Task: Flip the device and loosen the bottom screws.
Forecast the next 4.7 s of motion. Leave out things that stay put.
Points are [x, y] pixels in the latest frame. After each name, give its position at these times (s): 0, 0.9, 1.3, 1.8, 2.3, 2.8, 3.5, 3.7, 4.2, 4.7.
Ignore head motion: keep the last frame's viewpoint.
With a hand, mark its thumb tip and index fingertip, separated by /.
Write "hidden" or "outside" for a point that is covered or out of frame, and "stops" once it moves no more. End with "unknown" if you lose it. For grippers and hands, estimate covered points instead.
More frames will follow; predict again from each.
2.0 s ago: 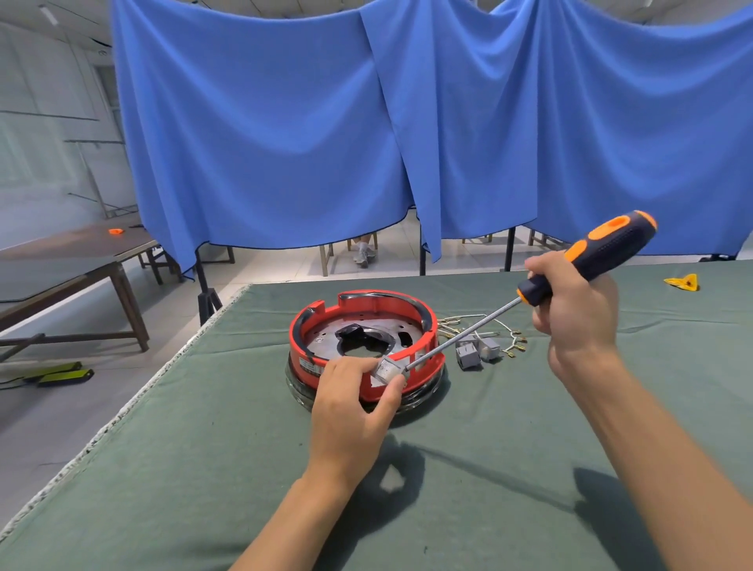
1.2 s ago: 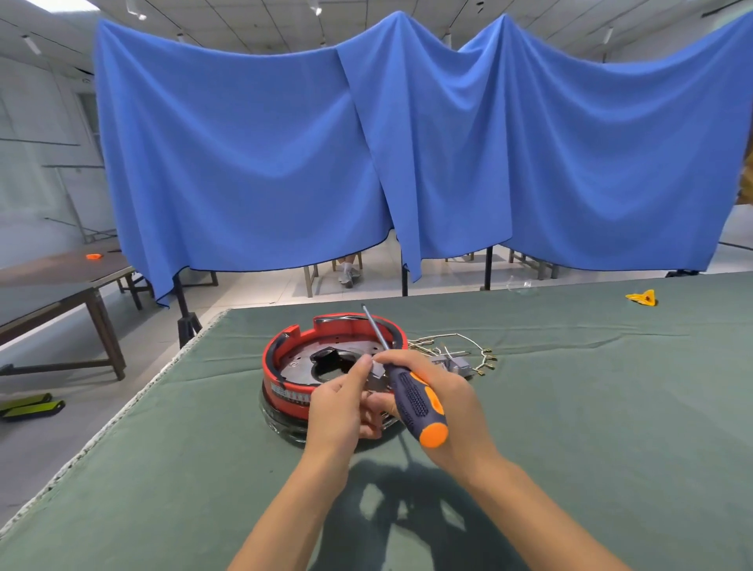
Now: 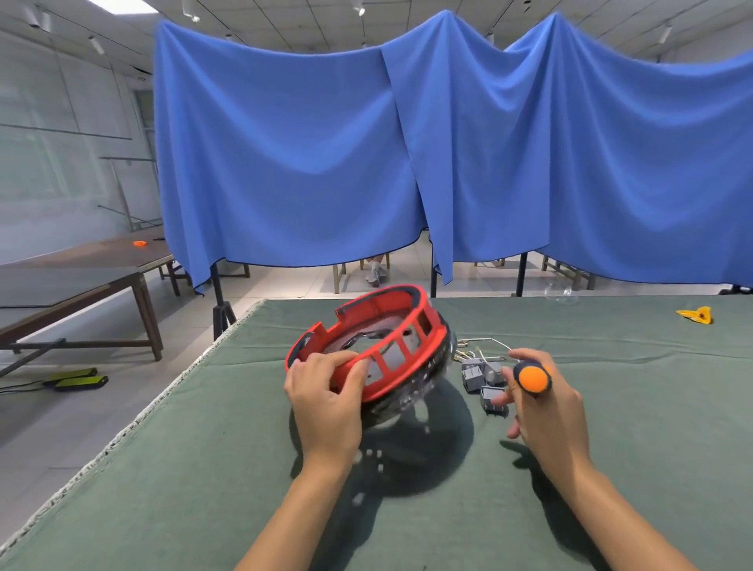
black and orange screwdriver: [531, 377] [479, 386] [476, 400] [493, 290] [478, 336] [510, 351] [493, 278] [488, 265] [446, 262] [446, 257]
round red device with metal plate: [374, 353] [392, 386] [391, 391] [379, 410] [392, 454] [403, 458] [418, 459] stops
left hand: [363, 359]/[361, 358] [320, 385]/[340, 381] [330, 346]/[327, 359] [306, 368]/[311, 372] [312, 353]/[346, 375] [317, 392]/[313, 388] [347, 390]/[343, 398] [345, 387]/[345, 394] [344, 380]/[347, 384] [345, 381]/[353, 381]
right hand: [512, 383]/[505, 358] [479, 388]/[473, 364] [475, 397]/[468, 384] [431, 271]/[449, 289] [426, 315]/[412, 308] [468, 316]/[442, 323] [456, 279]/[462, 302] [453, 274]/[464, 290] [417, 277]/[434, 292] [418, 273]/[428, 290]

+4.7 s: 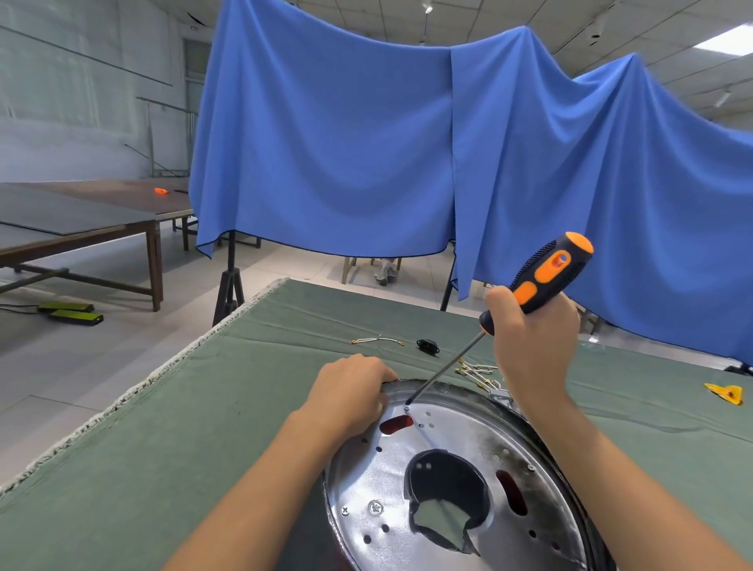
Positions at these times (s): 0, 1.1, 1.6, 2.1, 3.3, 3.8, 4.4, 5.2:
black and orange screwdriver: [531, 286] [510, 281] [453, 248] [449, 265] [465, 273] [469, 271] [458, 274] [468, 281]
left hand: [376, 386]/[382, 388] [373, 387]/[382, 392] [426, 348]/[426, 335] [422, 357]/[422, 384] [417, 401]/[426, 389] [404, 395]/[428, 390] [372, 373]/[401, 370] [378, 375]/[404, 372]
right hand: [494, 296]/[502, 317] [477, 288]/[493, 310] [432, 265]/[447, 277] [436, 190]/[473, 203] [443, 228]/[480, 239] [439, 212]/[486, 241] [457, 223]/[472, 238] [470, 224]/[488, 236]

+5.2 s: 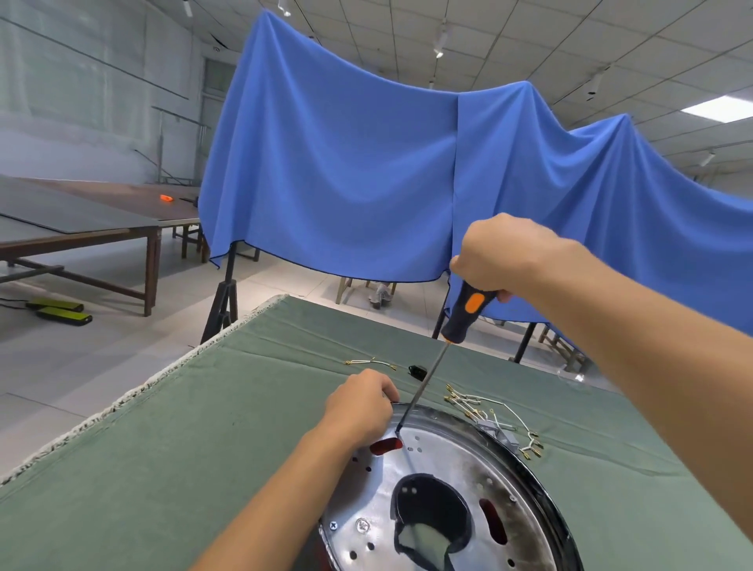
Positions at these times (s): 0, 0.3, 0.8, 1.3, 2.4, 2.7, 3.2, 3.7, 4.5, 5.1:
black and orange screwdriver: [465, 313] [434, 302] [433, 298] [459, 307] [442, 307] [434, 318] [435, 303] [442, 305] [465, 307] [498, 301]
left hand: [372, 396]/[398, 395] [371, 396]/[398, 395] [372, 395]/[399, 394] [373, 396]/[398, 392] [369, 403]/[404, 402] [370, 407]/[405, 404] [375, 409]/[405, 405] [376, 407]/[406, 413] [391, 426]/[398, 420] [389, 417]/[395, 419]
right hand: [469, 261]/[485, 274] [405, 271]/[424, 269] [433, 281]/[423, 260] [444, 278]/[465, 281] [430, 259]/[424, 247] [423, 250]/[425, 253] [428, 273]/[413, 257] [414, 248]/[437, 267] [454, 257]/[471, 255] [507, 247]/[512, 250]

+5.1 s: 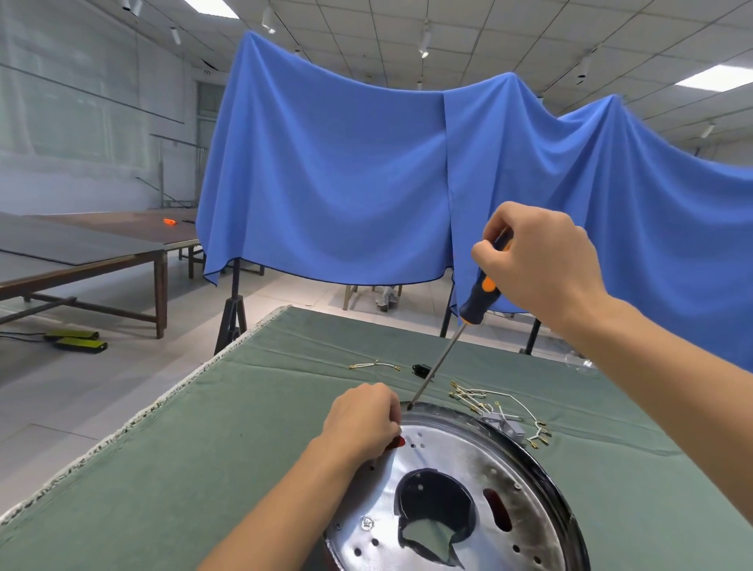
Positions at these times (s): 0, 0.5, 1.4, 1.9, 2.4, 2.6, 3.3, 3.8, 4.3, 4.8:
black and orange screwdriver: [481, 294] [492, 367] [461, 413] [448, 427] [454, 425] [478, 410] [480, 443] [478, 439] [470, 449] [458, 452]
round red device with metal plate: [445, 498] [440, 502] [433, 514] [432, 515] [438, 520] stops
left hand: [391, 417]/[397, 418] [394, 424]/[401, 424] [406, 418]/[404, 418] [402, 414]/[406, 408] [421, 396]/[422, 401] [414, 371]/[417, 375] [437, 410]/[435, 413] [435, 397]/[442, 403] [368, 367]/[369, 372] [323, 395]/[328, 399]
right hand: [484, 240]/[490, 243] [491, 340]/[501, 347] [456, 408]/[468, 410] [441, 441]/[453, 419] [441, 437]/[468, 456] [461, 431]/[470, 440] [441, 413]/[442, 432] [436, 406]/[434, 412] [428, 419]/[430, 438] [416, 431]/[427, 448]

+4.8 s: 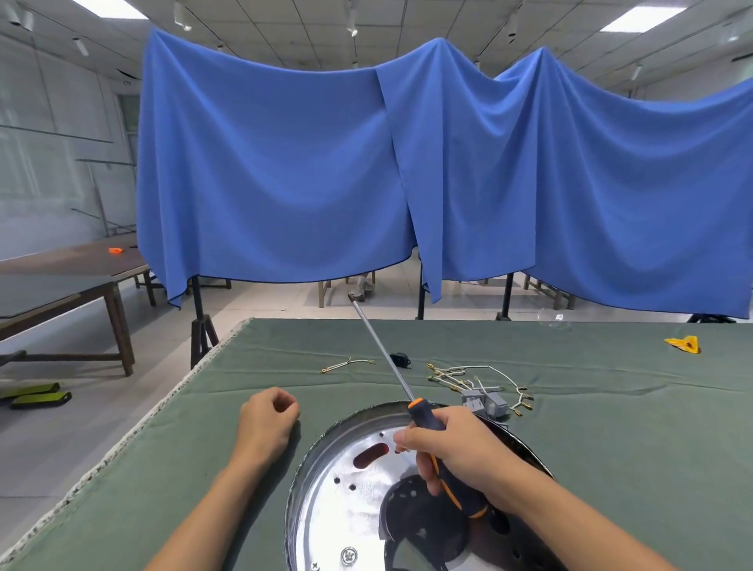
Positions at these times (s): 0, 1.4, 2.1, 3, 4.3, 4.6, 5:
black and orange screwdriver: [438, 445] [463, 378] [466, 364] [466, 365] [451, 317] [449, 318] [427, 291]
round red device with metal plate: [418, 506] [432, 527] [409, 456] [419, 498] [425, 491] stops
left hand: [294, 410]/[299, 413] [349, 420]/[376, 409] [300, 400]/[312, 400] [328, 400]/[329, 389] [343, 426]/[377, 404] [347, 425]/[376, 408] [349, 427]/[372, 411]
right hand: [391, 433]/[405, 449] [471, 342]/[434, 334] [447, 360]/[467, 347] [412, 352]/[412, 358] [409, 328]/[431, 354] [411, 327]/[432, 355] [400, 310]/[423, 332]

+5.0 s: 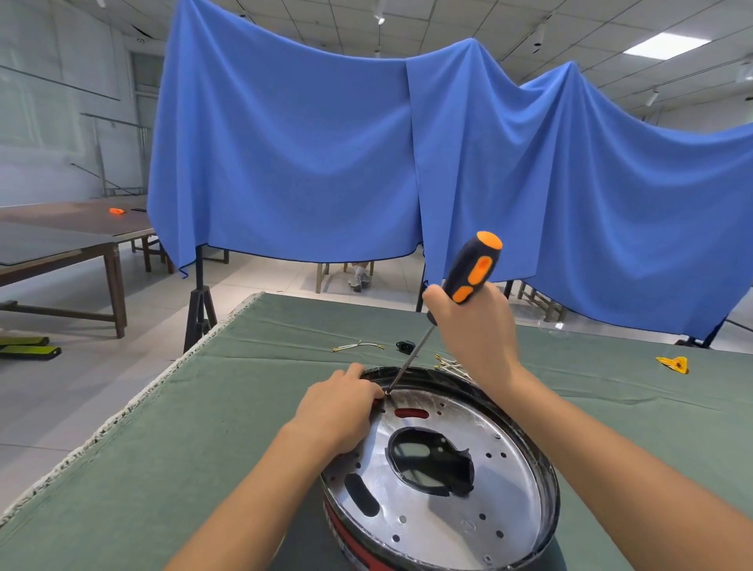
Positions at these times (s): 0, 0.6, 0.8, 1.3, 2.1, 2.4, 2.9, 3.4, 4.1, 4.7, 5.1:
black and orange screwdriver: [462, 280] [416, 245] [416, 242] [415, 260] [414, 263] [415, 264] [413, 266] [421, 265] [424, 267] [440, 270] [430, 269]
round red device with metal plate: [435, 469] [434, 461] [433, 453] stops
left hand: [366, 401]/[386, 389] [375, 363]/[381, 348] [402, 349]/[399, 370] [405, 351]/[401, 371] [364, 380]/[390, 373] stops
right hand: [434, 295]/[454, 318] [402, 263]/[410, 274] [401, 261]/[411, 274] [383, 207]/[428, 234] [381, 219]/[423, 234] [402, 247]/[413, 248] [392, 239]/[412, 237] [392, 239]/[421, 244] [418, 225]/[419, 235] [421, 234]/[438, 243] [419, 248]/[424, 240]

